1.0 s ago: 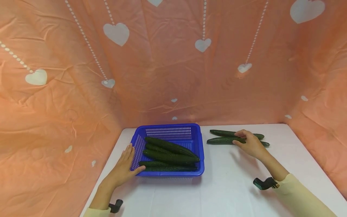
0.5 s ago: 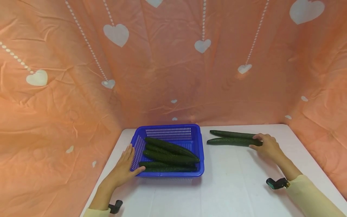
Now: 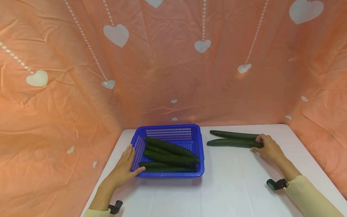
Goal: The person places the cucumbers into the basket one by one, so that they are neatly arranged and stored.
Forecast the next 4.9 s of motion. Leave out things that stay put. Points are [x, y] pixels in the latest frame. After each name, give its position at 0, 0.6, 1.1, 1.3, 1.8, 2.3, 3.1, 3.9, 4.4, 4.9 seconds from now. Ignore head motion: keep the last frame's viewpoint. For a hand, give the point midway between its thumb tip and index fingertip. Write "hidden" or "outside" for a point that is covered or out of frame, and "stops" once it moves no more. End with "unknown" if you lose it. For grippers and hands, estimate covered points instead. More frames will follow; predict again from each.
long dark green cucumber: [238, 143] [238, 151] [239, 147] [239, 142] [230, 137] [205, 138] [172, 148] [168, 158] [168, 166] [168, 166]
right hand: [253, 146] [251, 154] [253, 151] [253, 147] [243, 143] [219, 141] [185, 149] [175, 158] [191, 147] [214, 140]

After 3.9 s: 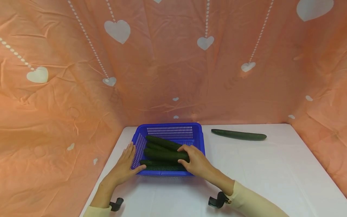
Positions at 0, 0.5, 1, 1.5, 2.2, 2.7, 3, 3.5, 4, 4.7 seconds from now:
long dark green cucumber: [169, 156] [168, 165] stops
long dark green cucumber: [239, 135] [239, 135] [239, 135] [239, 135] [239, 135] [239, 136] [237, 134] [224, 126] [191, 130] [173, 133]
right hand: [176, 156] [192, 146] [215, 139] [236, 134] [246, 137] [247, 138] [248, 136] [234, 129] [204, 131] [183, 133]

